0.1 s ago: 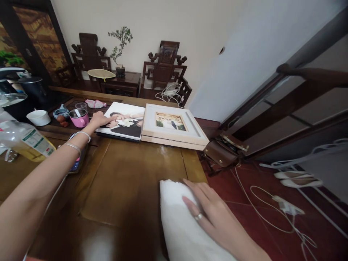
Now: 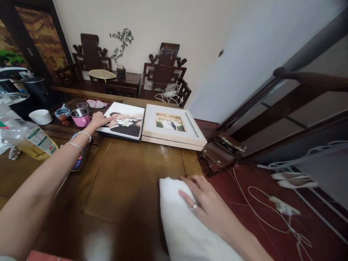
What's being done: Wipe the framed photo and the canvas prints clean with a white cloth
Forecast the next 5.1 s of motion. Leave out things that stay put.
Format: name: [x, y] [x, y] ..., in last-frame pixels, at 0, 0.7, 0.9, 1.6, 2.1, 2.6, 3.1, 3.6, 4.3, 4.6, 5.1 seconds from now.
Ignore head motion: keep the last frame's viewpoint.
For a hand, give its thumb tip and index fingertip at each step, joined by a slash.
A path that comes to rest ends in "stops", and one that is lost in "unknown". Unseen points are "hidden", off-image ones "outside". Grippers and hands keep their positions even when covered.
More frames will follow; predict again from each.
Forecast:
wedding couple close-up canvas print: [123, 120] [86, 112] [96, 170] [151, 236] [147, 206] outside stops
white cloth: [189, 221] [194, 220] [225, 242] [190, 203] [183, 184] [180, 162] [180, 161] [169, 158] [170, 161] [173, 170] [169, 167]
left hand: [115, 117]/[104, 121] [67, 86]/[68, 96] [95, 114]/[93, 121] [150, 169]/[141, 170] [149, 167]/[141, 156] [131, 181]/[122, 161] [128, 194]/[128, 174] [122, 187]/[125, 171] [120, 186]/[124, 168] [117, 183]/[123, 167] [115, 183]/[123, 167]
right hand: [181, 191]/[179, 180] [183, 189]/[197, 200] [240, 230]/[238, 233] [183, 178]/[187, 178] [186, 224]/[176, 214] [196, 206]/[178, 196] [173, 182]/[169, 171] [179, 180]/[158, 167] [181, 191]/[160, 177] [185, 209]/[162, 193] [182, 201]/[159, 187]

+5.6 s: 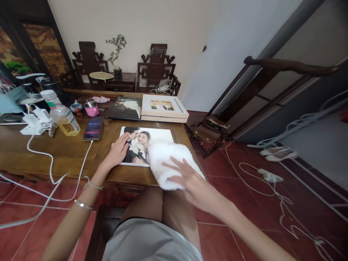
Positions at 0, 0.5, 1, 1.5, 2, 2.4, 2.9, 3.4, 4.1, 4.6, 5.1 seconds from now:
white cloth: [172, 165] [162, 131] [166, 165] [162, 139] [157, 137] [156, 149] [153, 134] [155, 163] [140, 151] [168, 146] [168, 150]
left hand: [128, 143]/[131, 135] [127, 144]/[131, 136] [127, 144]/[131, 135] [126, 144]/[131, 135] [127, 145]/[131, 135] [127, 144]/[131, 135] [127, 145]/[131, 136] [127, 144]/[131, 136] [119, 136]/[124, 130] [129, 145]/[132, 138] [129, 145]/[131, 139]
right hand: [189, 188]/[164, 183] [166, 138]/[153, 132] [182, 186]/[157, 181] [166, 153]/[151, 147] [161, 149]/[145, 144] [161, 166]/[143, 159] [152, 145]/[140, 140] [167, 184]/[145, 180] [143, 169]/[127, 165] [171, 161]/[156, 152] unknown

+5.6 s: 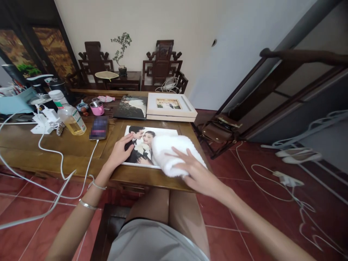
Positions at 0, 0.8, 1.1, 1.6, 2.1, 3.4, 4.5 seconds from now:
white cloth: [176, 154] [176, 149] [174, 164] [169, 133] [172, 153] [164, 132] [158, 146]
right hand: [189, 175]/[169, 170] [188, 166]/[167, 162] [194, 186]/[169, 183] [176, 143]/[159, 139] [186, 172]/[163, 167] [166, 142]/[153, 137] [163, 165]/[146, 159]

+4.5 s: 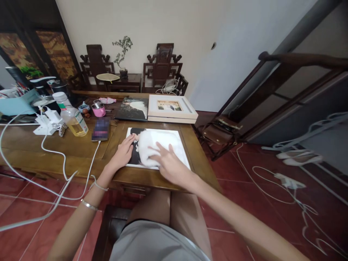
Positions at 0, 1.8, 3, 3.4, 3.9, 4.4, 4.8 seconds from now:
white cloth: [159, 147] hidden [173, 132] [181, 170] [171, 133] [174, 159] [166, 132]

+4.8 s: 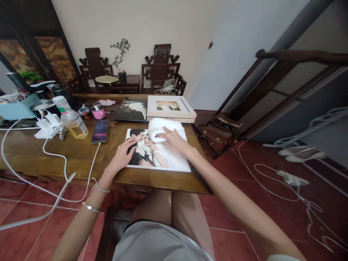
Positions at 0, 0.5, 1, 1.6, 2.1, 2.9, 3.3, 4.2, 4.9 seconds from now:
white cloth: [166, 132] [167, 160] [160, 140] [161, 137] [160, 165] [151, 165] [177, 147] [174, 145] [173, 131]
left hand: [136, 147]/[139, 142] [136, 147]/[140, 141] [135, 146]/[139, 139] [132, 147]/[139, 140] [132, 147]/[139, 138] [130, 141]/[133, 133] [137, 147]/[141, 140] [135, 146]/[140, 140] [135, 146]/[139, 140]
right hand: [169, 143]/[155, 138] [178, 181]/[156, 175] [161, 153]/[147, 148] [158, 149]/[146, 143] [169, 184]/[149, 182] [160, 185]/[141, 184] [182, 164]/[164, 156] [180, 161]/[163, 157] [176, 141]/[163, 137]

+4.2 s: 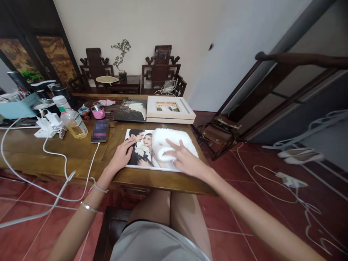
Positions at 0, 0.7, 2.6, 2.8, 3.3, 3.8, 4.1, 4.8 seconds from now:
white cloth: [173, 146] [172, 132] hidden [165, 151] [159, 136] [158, 163] [159, 140] [166, 161]
right hand: [178, 162]/[162, 158] [175, 142]/[162, 138] unknown

